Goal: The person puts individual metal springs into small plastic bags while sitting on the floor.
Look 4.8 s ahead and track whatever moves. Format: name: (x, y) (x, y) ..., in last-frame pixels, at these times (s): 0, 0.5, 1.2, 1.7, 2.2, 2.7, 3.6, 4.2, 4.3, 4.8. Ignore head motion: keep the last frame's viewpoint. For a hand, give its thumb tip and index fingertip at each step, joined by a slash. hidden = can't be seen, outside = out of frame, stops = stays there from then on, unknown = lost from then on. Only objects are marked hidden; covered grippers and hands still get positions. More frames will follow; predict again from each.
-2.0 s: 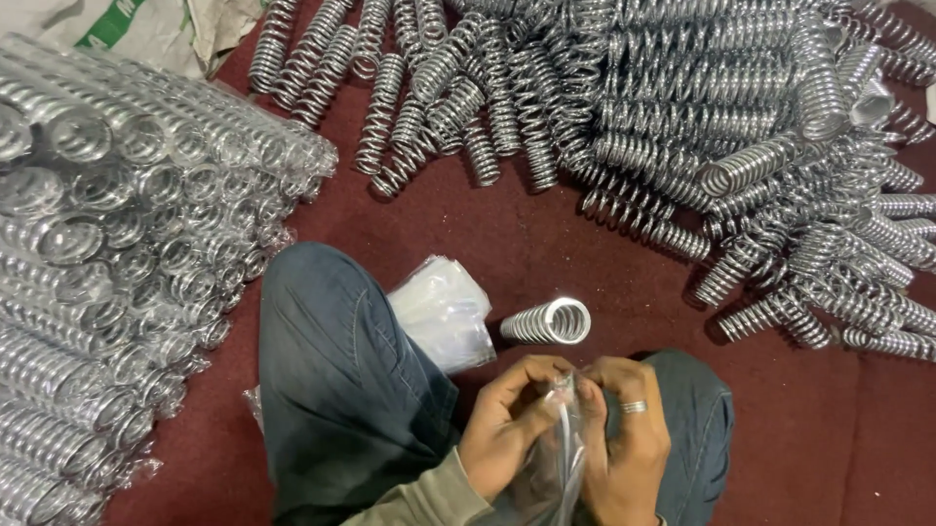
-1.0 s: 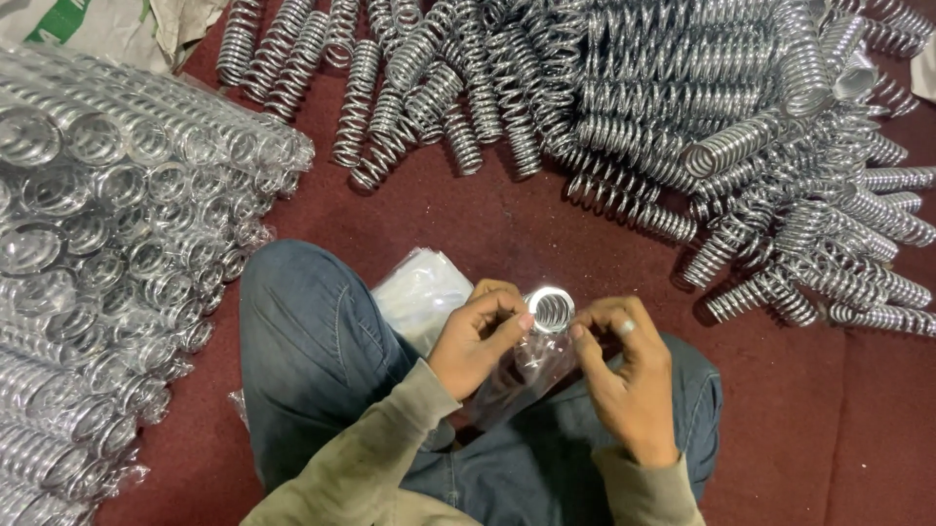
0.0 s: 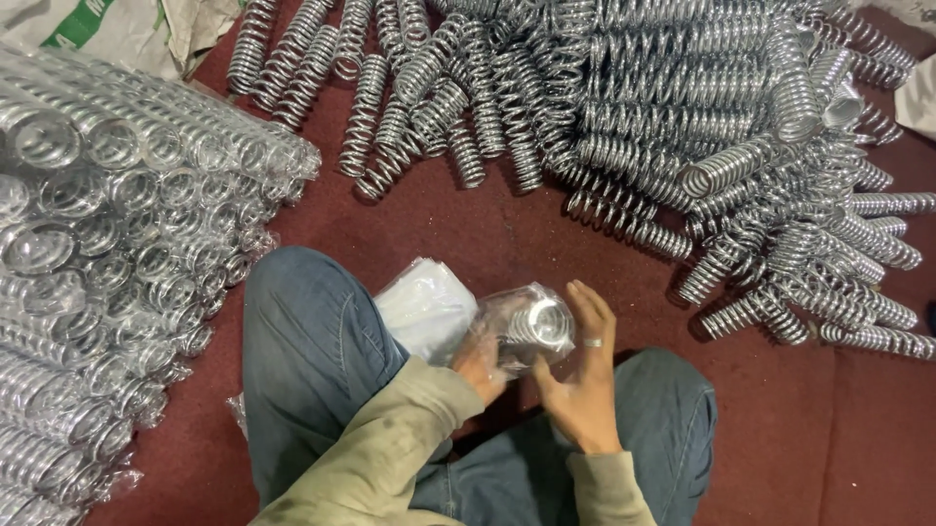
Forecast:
chrome coil spring: (532, 326) (538, 320) (538, 331) (526, 321) (250, 348) outside (12, 359) stops
clear plastic bag: (524, 327) (546, 310) (532, 329) (523, 322) (268, 343) outside (12, 359) stops
chrome coil spring: (632, 226) (632, 226) (632, 226) (632, 226) (632, 226) (632, 226) (549, 313) (556, 330) stops
clear plastic bag: hidden hidden hidden hidden hidden hidden (433, 284) (550, 430) (531, 461) (506, 470)
left hand: (508, 348)/(519, 302) (514, 348)/(509, 303) (554, 374)/(545, 323) (558, 368)/(569, 328) (342, 400)/(225, 349) outside (416, 286)/(418, 282) (520, 386)/(530, 366) (527, 409)/(543, 391) (530, 404)/(543, 404)
right hand: (536, 350)/(566, 285) (599, 333)/(593, 311) (561, 341)/(551, 330) (565, 341)/(559, 300) (392, 468)/(390, 410) (615, 245)/(654, 209) (522, 333)/(535, 296) (607, 395)/(592, 386) (598, 407)/(590, 397) (561, 426)/(551, 414)

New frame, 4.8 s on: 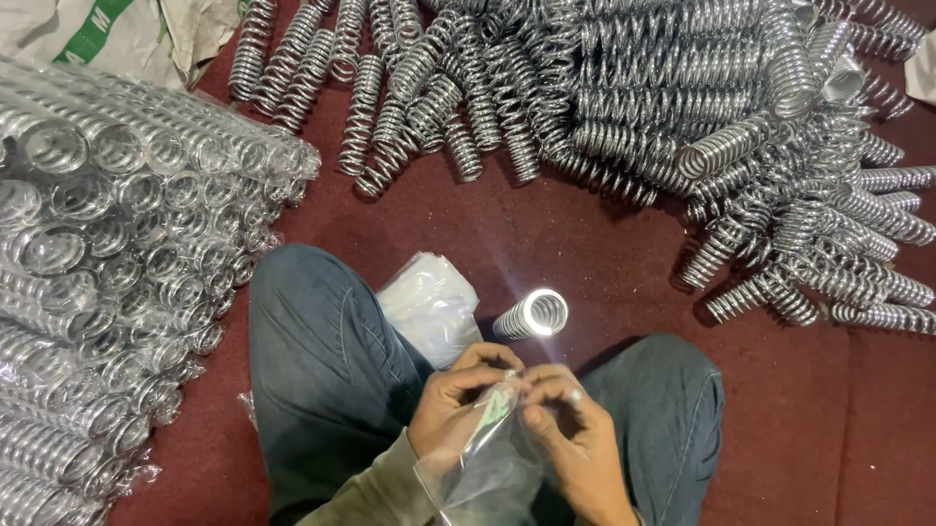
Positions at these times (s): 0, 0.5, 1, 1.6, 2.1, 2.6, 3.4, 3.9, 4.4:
chrome coil spring: (531, 317) (531, 317) (531, 317) (530, 319) (532, 324) (502, 321) (532, 446) outside outside
clear plastic bag: (486, 453) (496, 420) (496, 364) (535, 317) (540, 312) (510, 316) (534, 443) (16, 388) outside
left hand: (509, 388)/(523, 388) (509, 327)/(514, 343) (504, 307)/(502, 314) (506, 300)/(494, 307) (518, 354)/(519, 304) (534, 356)/(503, 309) (593, 514)/(563, 415) (196, 387)/(30, 371) (18, 318)/outside
right hand: (537, 407)/(530, 398) (554, 351)/(552, 367) (542, 314)/(549, 313) (545, 337)/(551, 323) (598, 339)/(566, 317) (516, 375)/(540, 315) (571, 444)/(547, 388) (485, 399)/(483, 350) (694, 254)/(745, 269)

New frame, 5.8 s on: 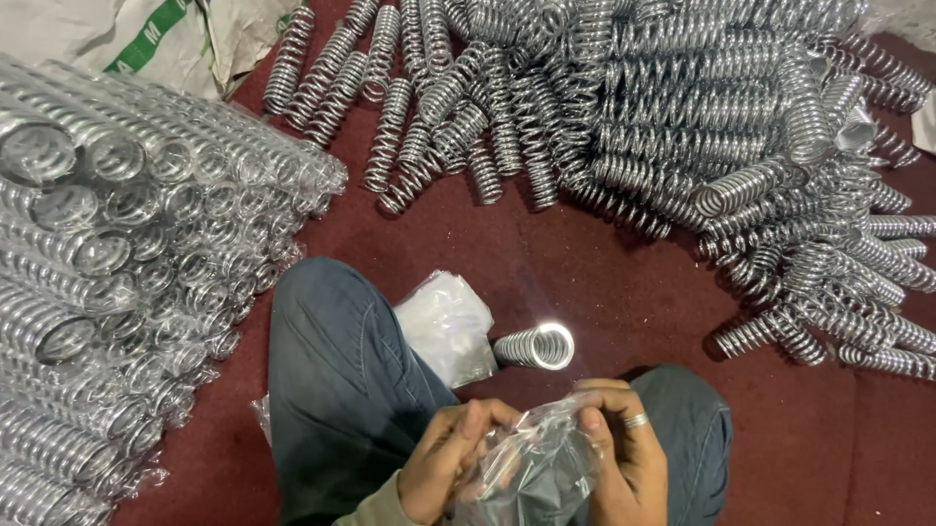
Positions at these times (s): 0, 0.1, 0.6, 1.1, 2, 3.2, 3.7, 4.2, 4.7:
chrome coil spring: (534, 348) (534, 348) (534, 348) (534, 348) (538, 353) (552, 413) (245, 327) outside (128, 272)
clear plastic bag: (529, 465) (535, 467) (550, 478) (510, 442) (567, 331) (551, 413) (247, 326) outside (128, 272)
chrome coil spring: (755, 333) (755, 333) (755, 333) (755, 333) (755, 333) (755, 333) (742, 335) (737, 336) (677, 299)
left hand: (479, 405)/(529, 428) (502, 450)/(538, 444) (541, 449)/(556, 429) (508, 360)/(514, 382) (499, 354)/(505, 331) (608, 482)/(603, 423) (317, 348)/(186, 320) (28, 240)/outside (444, 318)/(422, 307)
right hand: (587, 414)/(572, 412) (594, 424)/(581, 419) (588, 425)/(594, 422) (556, 407)/(551, 409) (540, 363)/(552, 336) (595, 439)/(579, 372) (547, 434)/(543, 368) (751, 316)/(736, 328) (623, 359)/(657, 324)

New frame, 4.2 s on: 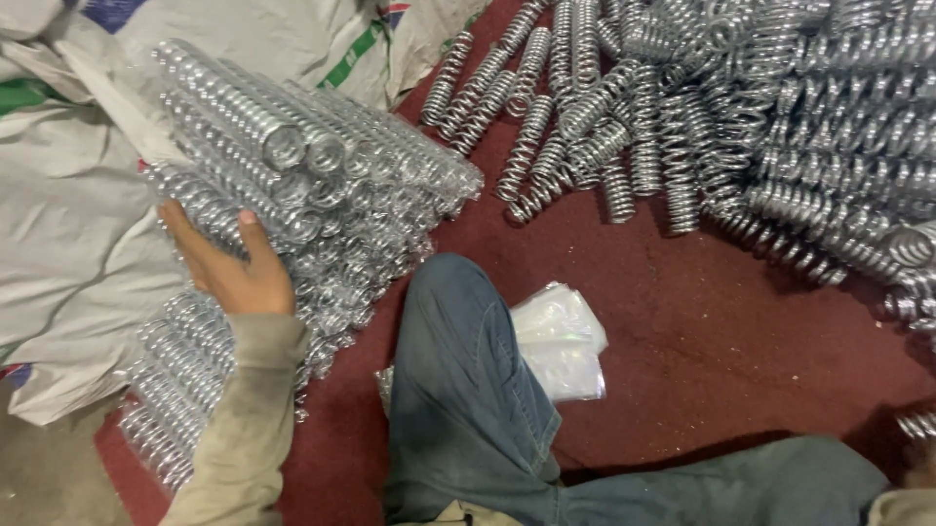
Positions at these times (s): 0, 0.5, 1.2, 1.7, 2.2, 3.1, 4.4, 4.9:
chrome coil spring: (212, 212) (316, 250) stops
clear plastic bag: (212, 212) (316, 250) stops
chrome coil spring: (918, 425) (833, 359) (672, 372) (680, 396) (680, 396) (654, 359) (655, 375) (656, 433)
clear plastic bag: hidden hidden (597, 316) outside (633, 509) (659, 300) (665, 366) (651, 431)
left hand: (251, 215)/(177, 202) (551, 332)/(531, 317) (606, 294)/(601, 293) (657, 464)/(685, 459) (646, 392)/(653, 419) (626, 359)/(618, 368) (648, 422)/(631, 369) (683, 456)/(701, 411)
right hand: outside/(918, 416) (750, 415)/(801, 385) (630, 373)/(670, 342) (730, 472)/(729, 465) (707, 440)/(695, 445) (663, 378)/(660, 374) (633, 434)/(655, 392) (690, 441)/(679, 428)

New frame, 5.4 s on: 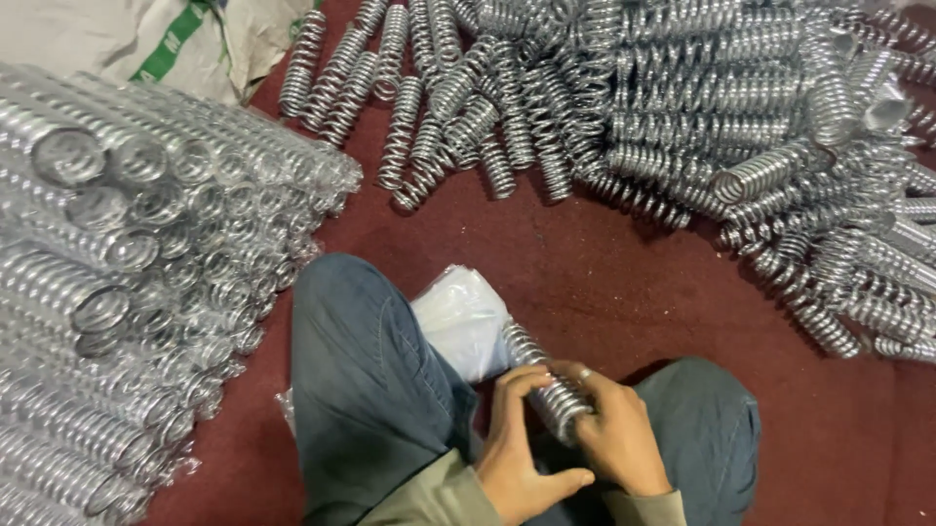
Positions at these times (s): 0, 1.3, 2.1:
chrome coil spring: (544, 383) outside (54, 263)
clear plastic bag: (544, 383) outside (54, 263)
chrome coil spring: (437, 162) (437, 162) (559, 315)
left hand: (577, 459)/(543, 377) (64, 300)/outside (434, 284)/(438, 271)
right hand: (583, 412)/(551, 356) (391, 241)/(412, 192) (546, 277)/(569, 292)

